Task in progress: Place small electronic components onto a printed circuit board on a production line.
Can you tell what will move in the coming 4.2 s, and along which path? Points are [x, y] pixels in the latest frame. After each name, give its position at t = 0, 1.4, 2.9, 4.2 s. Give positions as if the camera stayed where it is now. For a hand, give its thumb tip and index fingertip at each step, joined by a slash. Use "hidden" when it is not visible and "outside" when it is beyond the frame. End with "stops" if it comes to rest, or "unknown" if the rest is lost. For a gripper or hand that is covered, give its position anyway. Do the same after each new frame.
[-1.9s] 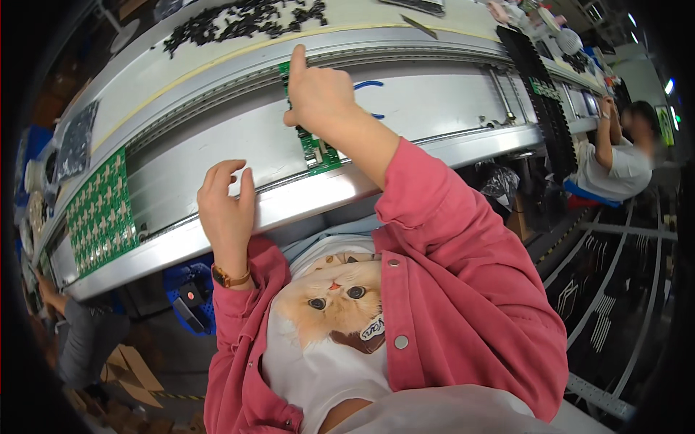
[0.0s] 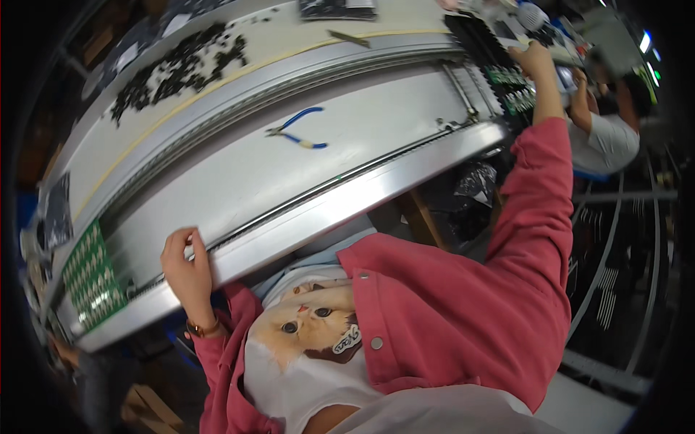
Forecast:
green circuit board strip: [106, 266] [114, 255] [241, 169] [243, 171]
left hand: [197, 237]/[196, 233] [211, 308]/[196, 280] [211, 239]/[203, 229] [195, 76]/[196, 77]
right hand: [506, 50]/[521, 60] [117, 242]/[123, 246] [256, 155]/[266, 162] [285, 177]/[272, 173]

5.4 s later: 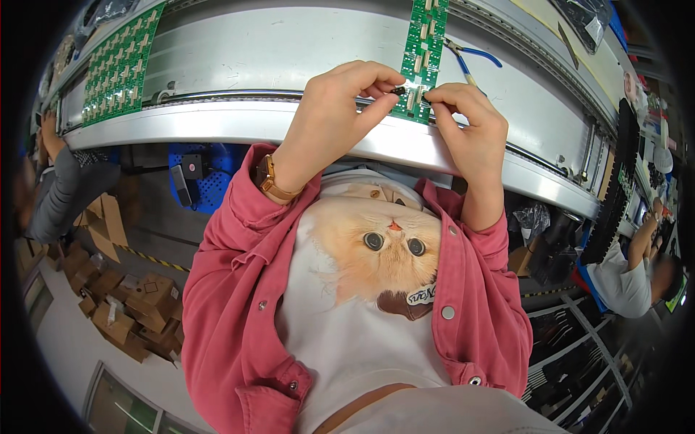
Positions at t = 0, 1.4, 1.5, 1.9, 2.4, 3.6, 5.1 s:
small black component: hidden hidden hidden hidden [481, 84] [429, 91] [431, 91]
left hand: [389, 99]/[397, 84] [387, 101]/[394, 94] [389, 103]/[394, 97] [391, 102]/[399, 102] [383, 101]/[399, 92] outside [391, 106]/[408, 90]
right hand: [437, 109]/[431, 99] outside outside outside [479, 97]/[473, 78] [442, 95]/[434, 87] outside

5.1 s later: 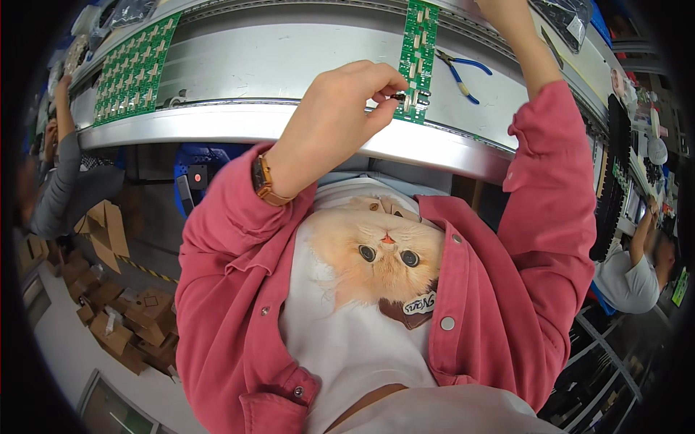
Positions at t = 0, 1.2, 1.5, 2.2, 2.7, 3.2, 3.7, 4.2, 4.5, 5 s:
small black component: hidden hidden [445, 19] [426, 67] stops
small black component: hidden hidden hidden hidden hidden hidden outside [404, 31] [405, 40] [405, 59]
left hand: [388, 107]/[403, 92] [385, 115]/[395, 107] [370, 49]/[378, 31] outside outside outside outside [402, 35]/[410, 36] [400, 47]/[411, 51] [399, 61]/[407, 56]
right hand: outside outside [460, 29]/[453, 21] [441, 71]/[431, 62] [438, 71]/[428, 66] [438, 71]/[428, 65] [453, 5]/outside outside outside outside

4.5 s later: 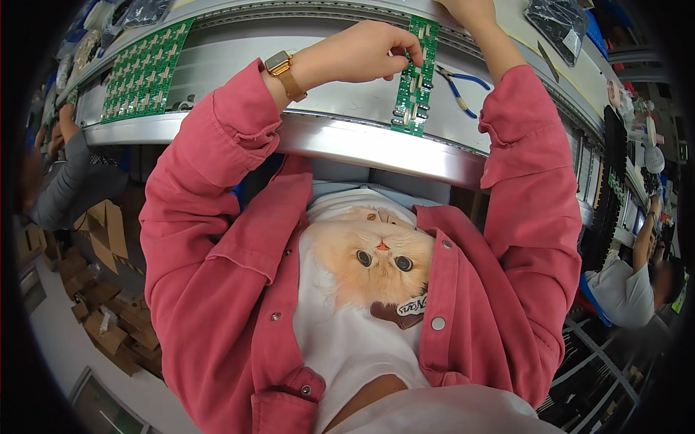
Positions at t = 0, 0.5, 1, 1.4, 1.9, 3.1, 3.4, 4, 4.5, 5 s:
small black component: [407, 56] [407, 75] [405, 82] [403, 88] stops
small black component: hidden hidden [453, 27] [443, 49] [429, 78] stops
small black component: hidden hidden hidden hidden hidden [411, 53] [406, 77] stops
small black component: hidden hidden hidden hidden hidden hidden hidden hidden [438, 30] [431, 62]
left hand: [403, 63]/[413, 67] [402, 77]/[409, 71] [399, 81]/[400, 78] [385, 21]/[389, 19] outside [406, 56]/[411, 53] [397, 81]/[404, 80] [399, 89]/[401, 85] [387, 57]/[393, 48] outside
right hand: outside [454, 0]/outside [458, 31]/[453, 24] [453, 58]/[442, 48] [440, 80]/[431, 71] [459, 5]/[459, 5] [458, 3]/[459, 6] [460, 12]/[457, 10] [447, 35]/[441, 29] [441, 65]/[430, 52]

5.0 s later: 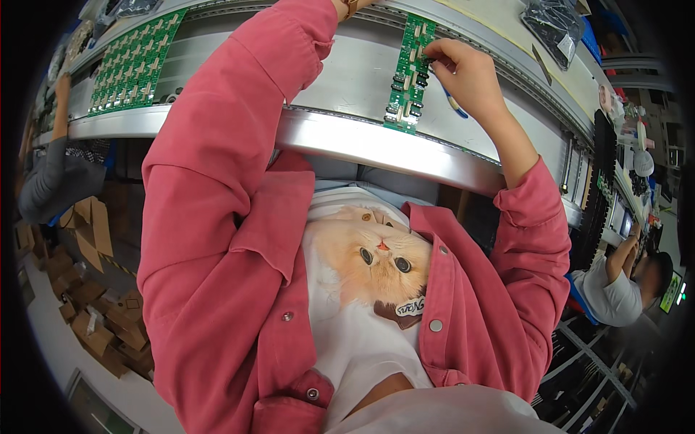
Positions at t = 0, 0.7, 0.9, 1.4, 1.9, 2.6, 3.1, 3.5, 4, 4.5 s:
small black component: hidden hidden hidden [419, 19] [408, 45] [406, 50] stops
small black component: hidden hidden hidden hidden hidden [446, 2] [432, 35] [428, 50] stops
left hand: outside outside outside [405, 16]/[413, 17] [397, 45]/[399, 45] [398, 44]/[400, 46] outside outside outside [412, 2]/[411, 2]
right hand: [435, 64]/[425, 50] [436, 58]/[428, 53] [439, 60]/[430, 53] [467, 13]/[463, 8] [467, 7]/[464, 2] [443, 12]/[443, 6] [437, 40]/[426, 31] [436, 52]/[428, 46] [435, 52]/[429, 48] [438, 48]/[429, 42]

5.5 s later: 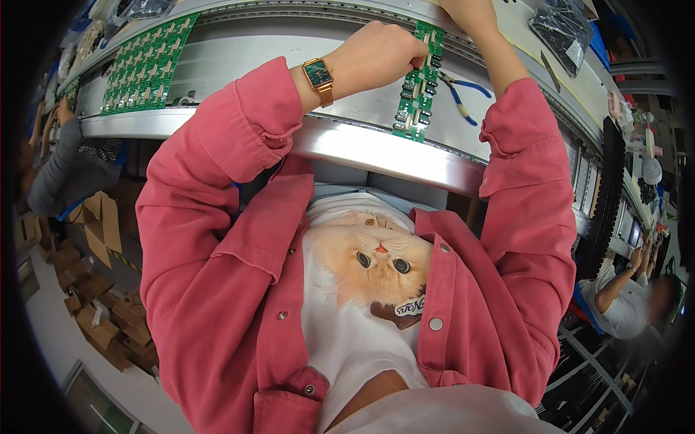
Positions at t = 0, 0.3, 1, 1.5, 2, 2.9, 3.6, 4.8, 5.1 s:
small black component: hidden hidden [455, 7] [445, 39] [442, 38] [442, 33] [439, 41] stops
small black component: hidden hidden hidden hidden hidden outside [421, 30] stops
left hand: [405, 61]/[408, 60] [396, 58]/[399, 58] outside outside outside [411, 2]/outside [414, 33]/[415, 35] outside outside
right hand: [448, 9]/[449, 8] outside [460, 16]/[456, 11] [448, 45]/[441, 36] [449, 41]/[439, 33] [453, 30]/[444, 24] [452, 8]/[447, 3] [452, 32]/[443, 27] [450, 35]/[442, 29]

